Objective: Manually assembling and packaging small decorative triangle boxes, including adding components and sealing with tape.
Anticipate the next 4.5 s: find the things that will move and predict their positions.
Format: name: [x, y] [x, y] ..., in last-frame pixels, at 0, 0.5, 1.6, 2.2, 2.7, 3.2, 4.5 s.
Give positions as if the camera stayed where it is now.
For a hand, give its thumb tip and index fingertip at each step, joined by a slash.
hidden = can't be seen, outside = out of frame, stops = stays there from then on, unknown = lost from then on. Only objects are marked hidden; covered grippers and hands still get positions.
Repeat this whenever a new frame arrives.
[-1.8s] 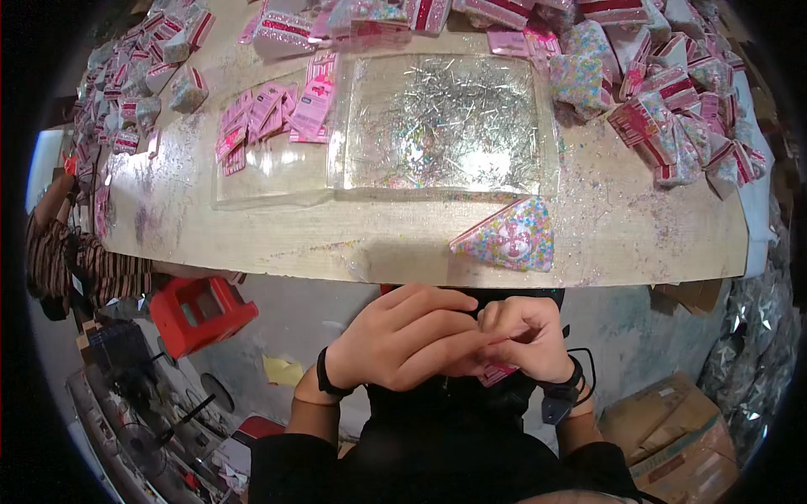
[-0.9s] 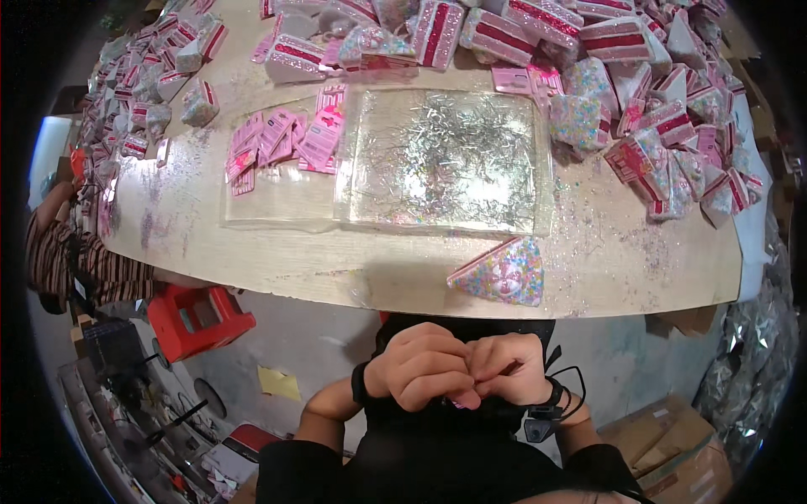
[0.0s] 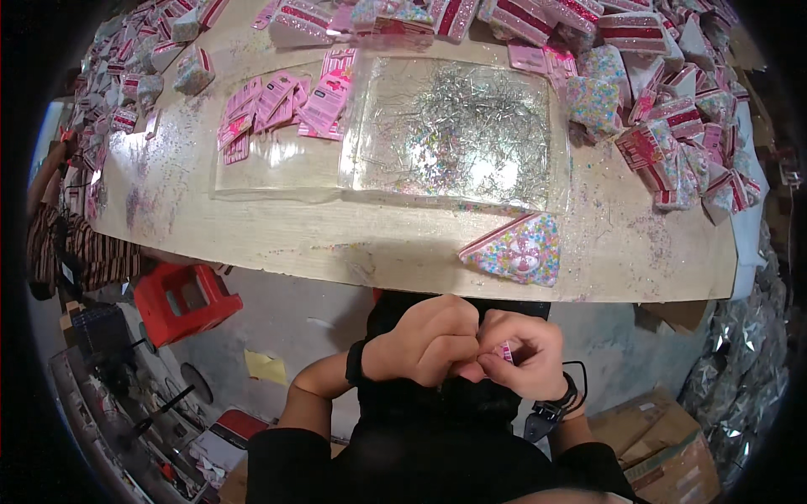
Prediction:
sprinkled cake slice ornament: [517, 249] [517, 249] [511, 268] [496, 276] [488, 263] [501, 257] [495, 251]
pink hang tag: [502, 354] [509, 348] [547, 310] [557, 318] [523, 328] [529, 320] [536, 304]
left hand: [488, 379]/[474, 345] [503, 350]/[493, 328] [500, 291]/[506, 272] [491, 305]/[496, 303] [480, 299]/[478, 304] [494, 280]/[490, 283] [507, 295]/[519, 277]
right hand: [474, 361]/[476, 354] [479, 342]/[492, 331] [545, 296]/[556, 291] [538, 302]/[547, 295] [534, 293]/[536, 291] [543, 270]/[538, 275] [542, 247]/[536, 255]

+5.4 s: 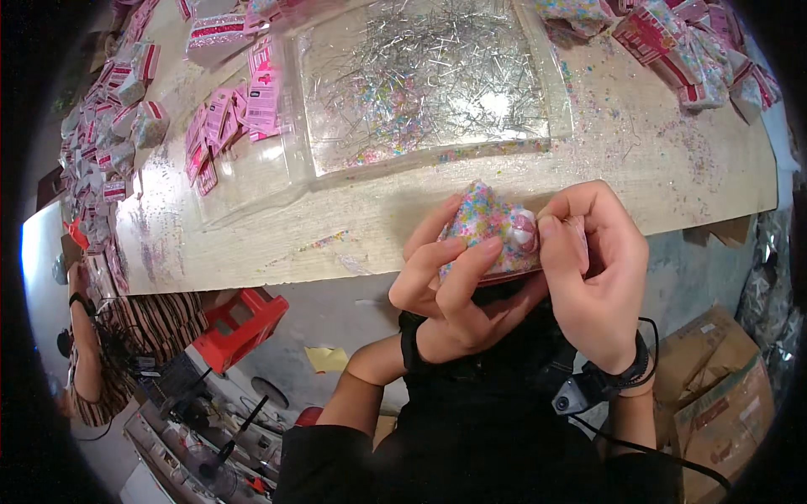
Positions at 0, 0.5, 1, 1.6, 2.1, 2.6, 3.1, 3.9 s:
sprinkled cake slice ornament: [492, 233] [492, 232] [498, 230] [504, 229] [501, 228] [493, 247] [436, 295] [78, 185]
pink hang tag: [574, 246] hidden hidden hidden hidden hidden [537, 304] hidden
left hand: [545, 251]/[488, 239] [553, 257]/[486, 239] [553, 260]/[490, 240] [554, 261]/[501, 238] [556, 261]/[504, 239] [550, 273]/[483, 266] [459, 322]/[440, 325] [130, 213]/[68, 263]
right hand: [538, 220]/[548, 224] [557, 235]/[548, 218] [562, 219]/[561, 218] [565, 215]/[570, 211] [562, 210]/[565, 204] [564, 276]/[547, 236] [491, 368]/[479, 327] [522, 290]/[514, 272]

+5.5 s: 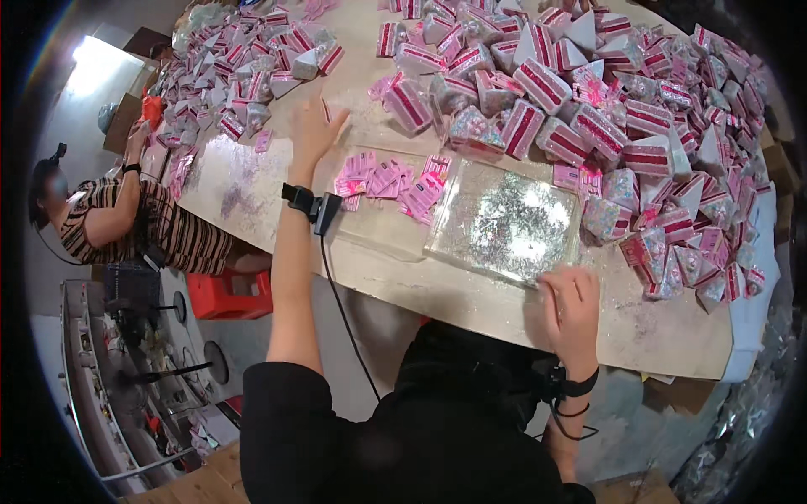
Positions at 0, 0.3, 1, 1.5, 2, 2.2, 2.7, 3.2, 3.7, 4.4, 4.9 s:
sprinkled cake slice ornament: [323, 113] [310, 107] [522, 305] stops
pink hang tag: [422, 193] [422, 193] [422, 193] [414, 189] [491, 261] [511, 275] [507, 265] [516, 263] [509, 279] [509, 284] [530, 272]
left hand: [344, 110]/[324, 90] [327, 114]/[310, 91] [511, 336]/[536, 311] [411, 206]/[403, 187] [467, 257]/[454, 211] [487, 268]/[482, 225] [490, 269]/[482, 232] [508, 264]/[498, 237] [536, 281]/[538, 269] [543, 289]/[538, 279] [523, 255]/[520, 231]
right hand: [549, 289]/[549, 278] [548, 278]/[551, 262] [544, 255]/[548, 243] [563, 251]/[564, 237] [566, 275]/[571, 255] [563, 267]/[569, 251] [558, 265]/[559, 257] [561, 265]/[565, 257] [546, 281]/[555, 271] [548, 283]/[556, 274] [575, 270]/[582, 263]

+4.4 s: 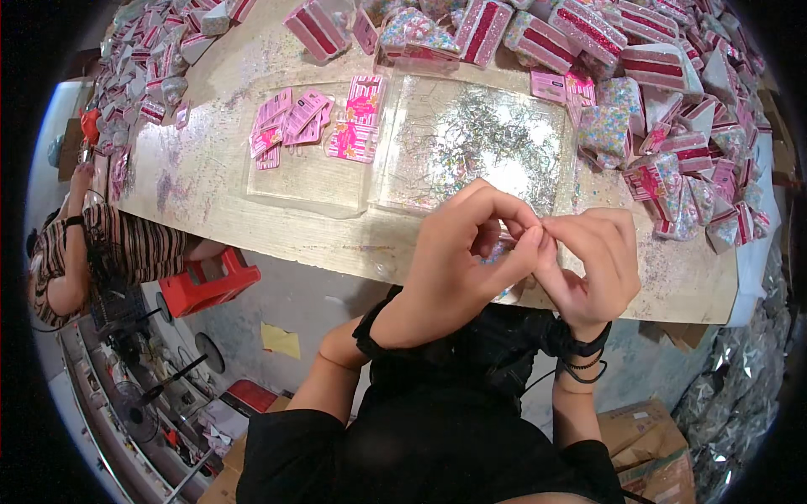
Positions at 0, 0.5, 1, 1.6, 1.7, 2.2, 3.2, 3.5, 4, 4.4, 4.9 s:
pink hang tag: [487, 237] [515, 218] [517, 235] [509, 299] [524, 311] [507, 338] hidden hidden [518, 287] [521, 290] [525, 293]
left hand: [537, 241]/[528, 227] [503, 194]/[495, 160] [524, 252]/[518, 199] [492, 367]/[520, 360] [490, 369]/[511, 357] [506, 379]/[505, 372] [494, 327]/[486, 316] [499, 321]/[494, 328] [489, 288]/[478, 221] [496, 295]/[484, 232] [494, 306]/[501, 253]
right hand: [543, 231]/[555, 221] [578, 210]/[588, 202] [551, 242]/[549, 232] [515, 352]/[498, 341] [516, 355]/[508, 338] [504, 364]/[516, 348] [501, 342]/[499, 321] [504, 336]/[503, 317] [533, 278]/[537, 269] [529, 271]/[535, 263] [533, 295]/[539, 292]

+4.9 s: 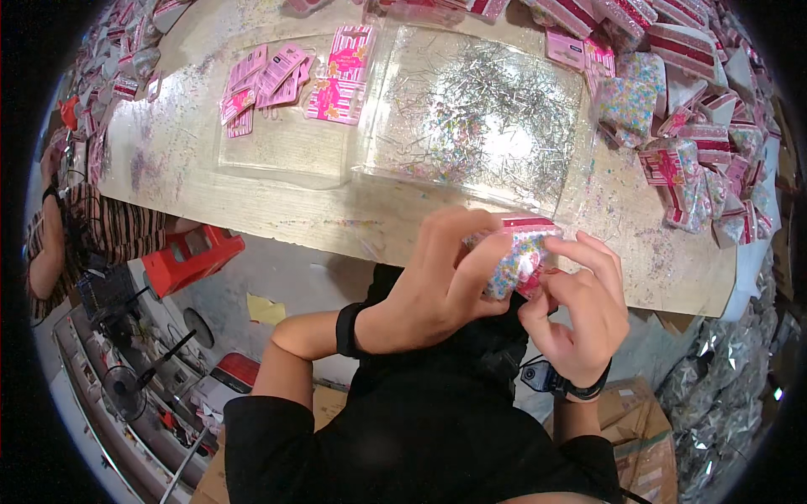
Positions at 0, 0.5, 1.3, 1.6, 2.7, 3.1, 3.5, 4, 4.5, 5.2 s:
sprinkled cake slice ornament: [517, 256] [508, 288] [494, 295] [534, 301] hidden hidden hidden hidden hidden hidden
pink hang tag: [532, 281] hidden hidden [576, 321] hidden hidden hidden hidden hidden hidden
sprinkled cake slice ornament: hidden hidden hidden hidden hidden outside [253, 18] stops
sprinkled cake slice ornament: hidden hidden hidden hidden hidden hidden hidden [143, 73] [195, 82] [195, 82]
sprinkled cake slice ornament: hidden hidden hidden hidden hidden hidden hidden hidden [115, 74] [146, 45]
sprinkled cake slice ornament: hidden hidden hidden hidden hidden hidden hidden [113, 83] [105, 102] [151, 82]
left hand: [493, 291]/[510, 236] [496, 324]/[515, 253] [465, 318]/[490, 311] [500, 375]/[519, 261] outside outside [154, 35]/[132, 44] [169, 19]/[169, 18] [118, 87]/[100, 103] [157, 43]/[152, 40]
right hand: [540, 283]/[549, 282] [535, 306]/[543, 282] [516, 335]/[522, 297] [546, 315]/[561, 274] [637, 318]/[641, 317] [646, 308]/[650, 308] [648, 307]/[650, 307] [648, 312]/[652, 314] [642, 306]/[648, 310] [650, 319]/[654, 321]

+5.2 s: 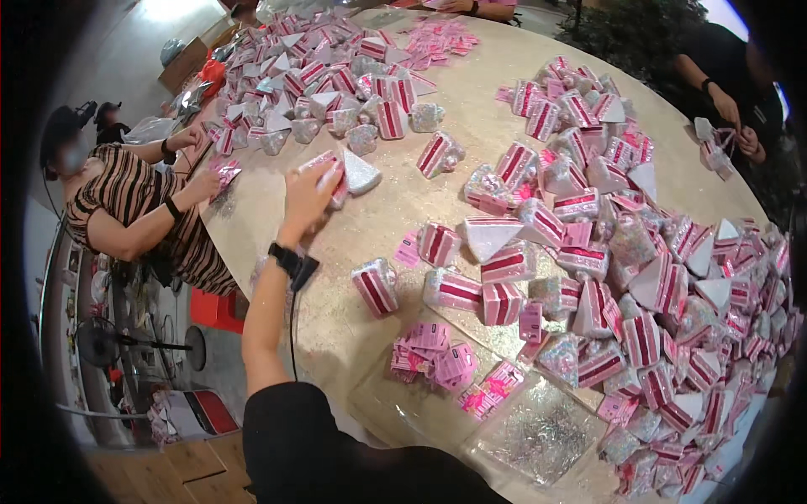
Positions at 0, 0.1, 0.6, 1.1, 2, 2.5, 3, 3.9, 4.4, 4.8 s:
sprinkled cake slice ornament: [328, 176] [346, 210] [397, 238] stops
sprinkled cake slice ornament: [315, 217] [320, 244] [336, 292] stops
sprinkled cake slice ornament: hidden hidden hidden [400, 157] [497, 484] outside [601, 488] [606, 479] hidden hidden
sprinkled cake slice ornament: hidden hidden hidden hidden outside outside [499, 494] [505, 492] stops
left hand: [335, 177]/[329, 160] [333, 167]/[323, 157] [400, 135]/[377, 112] [392, 170]/[391, 149] outside/[497, 479] [489, 499]/[499, 488] [495, 486]/[500, 478] [495, 496]/[513, 474] [439, 393]/[438, 374] [443, 381]/[441, 369]
right hand: outside outside outside outside outside outside [584, 494]/[613, 498] [572, 441]/[579, 438] [575, 453]/[581, 446] [564, 457]/[569, 451]

